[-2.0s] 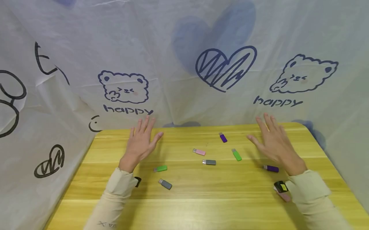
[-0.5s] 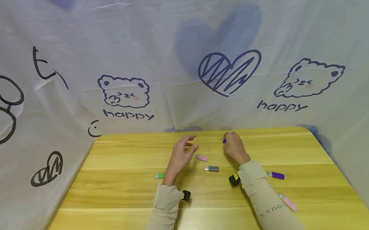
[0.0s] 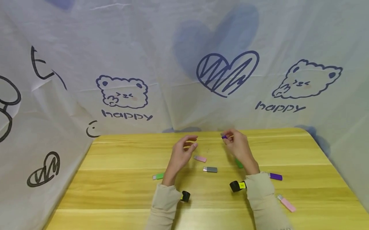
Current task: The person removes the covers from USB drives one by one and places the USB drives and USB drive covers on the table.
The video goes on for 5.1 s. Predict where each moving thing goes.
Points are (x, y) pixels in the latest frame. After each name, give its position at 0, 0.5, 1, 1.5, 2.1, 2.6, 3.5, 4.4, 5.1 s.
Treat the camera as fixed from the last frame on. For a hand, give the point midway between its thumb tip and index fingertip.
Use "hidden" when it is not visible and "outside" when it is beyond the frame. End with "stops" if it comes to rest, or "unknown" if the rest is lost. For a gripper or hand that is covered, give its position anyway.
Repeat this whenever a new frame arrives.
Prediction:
purple USB drive: (225, 137) (218, 139) (214, 138) (206, 142) (203, 143) (209, 141) (208, 143) stops
clear USB cover: (223, 135) (216, 134) (211, 134) (202, 138) (199, 140) (184, 136) (189, 141) (193, 144) (200, 144)
left hand: (196, 139) (197, 138) (198, 137) (199, 136) (197, 137) (182, 132) (187, 138) (192, 141) (198, 142)
right hand: (221, 136) (215, 135) (211, 135) (205, 140) (202, 142) (207, 141) (206, 139) (221, 139) (238, 146)

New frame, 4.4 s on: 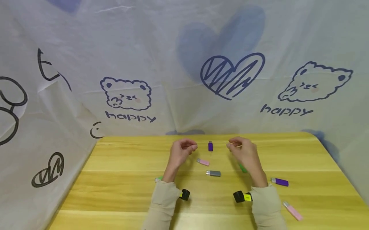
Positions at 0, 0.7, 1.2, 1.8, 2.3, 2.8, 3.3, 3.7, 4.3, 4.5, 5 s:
green USB drive: (243, 168) (243, 168) (243, 168) (243, 168) (242, 167) (239, 161) (228, 153) (217, 154) (214, 156) (220, 156) (230, 153)
clear USB cover: hidden (240, 162) (240, 162) (240, 162) (240, 162) (237, 158) (224, 151) (212, 151) (211, 154) (204, 151) (197, 148)
left hand: (195, 144) (201, 144) (201, 143) (193, 141) (191, 144) (194, 145) (204, 147) (210, 150) (209, 151) (202, 148) (195, 146)
right hand: (225, 142) (243, 150) (246, 152) (240, 156) (237, 160) (235, 160) (225, 150) (215, 152) (212, 154) (218, 154) (226, 150)

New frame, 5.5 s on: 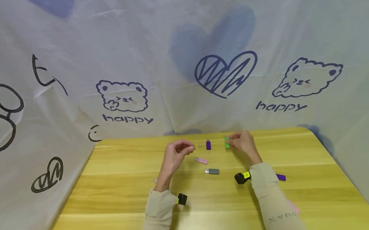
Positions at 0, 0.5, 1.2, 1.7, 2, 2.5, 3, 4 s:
clear USB cover: (193, 148) (193, 148) (199, 150) (214, 143) (220, 145) stops
left hand: (192, 146) (192, 146) (197, 148) (212, 142) (218, 143) (218, 143) (217, 139) (194, 148)
right hand: (224, 139) (222, 140) (229, 141) (251, 150) (271, 153) (282, 156) (278, 159) (269, 173)

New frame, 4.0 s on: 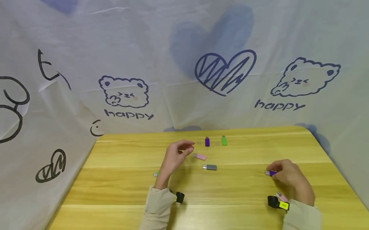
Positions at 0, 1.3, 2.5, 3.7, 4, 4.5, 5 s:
purple USB drive: (272, 173) (231, 156) (216, 157) (225, 156) (238, 145) (243, 139) (241, 140)
clear USB cover: (268, 172) (225, 154) (211, 156) (194, 151) (189, 148) stops
left hand: (193, 145) (210, 151) (210, 154) (192, 148) (188, 146) stops
right hand: (265, 170) (227, 152) (212, 155) (224, 153) (235, 144) (238, 136) (238, 138)

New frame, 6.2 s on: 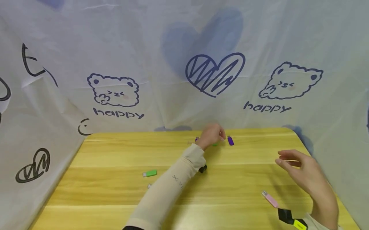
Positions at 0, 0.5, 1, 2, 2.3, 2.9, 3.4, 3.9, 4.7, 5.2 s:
pink USB drive: (271, 200) (271, 200) (271, 200) (271, 200) (271, 200) (270, 197) (257, 177) (225, 150) (196, 149) (194, 152)
clear USB cover: (265, 194) (265, 194) (265, 194) (265, 194) (265, 194) (265, 194) (252, 174) (220, 149) (191, 147) (189, 149)
left hand: (221, 138) (223, 140) (222, 132) (177, 136) (178, 138) (176, 138) (177, 138) (181, 139) (189, 144) (188, 147)
right hand: (270, 154) (287, 159) (284, 160) (262, 161) (263, 179) (261, 191) (248, 173) (219, 148) (194, 147) (192, 149)

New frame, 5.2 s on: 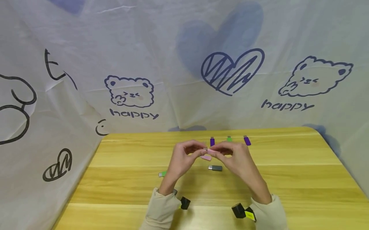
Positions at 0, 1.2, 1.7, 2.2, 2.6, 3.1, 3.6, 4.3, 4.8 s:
pink USB drive: (212, 153) (197, 138) (192, 142) stops
clear USB cover: (206, 150) (173, 140) (171, 140) (173, 140) (177, 146) (181, 143) stops
left hand: (204, 148) (173, 138) (171, 138) (174, 139) (176, 143) (181, 141) (183, 140) (179, 137) (174, 141)
right hand: (208, 149) (195, 136) (193, 140) (194, 138) (204, 139) (213, 144) (215, 146) (212, 146) (205, 149)

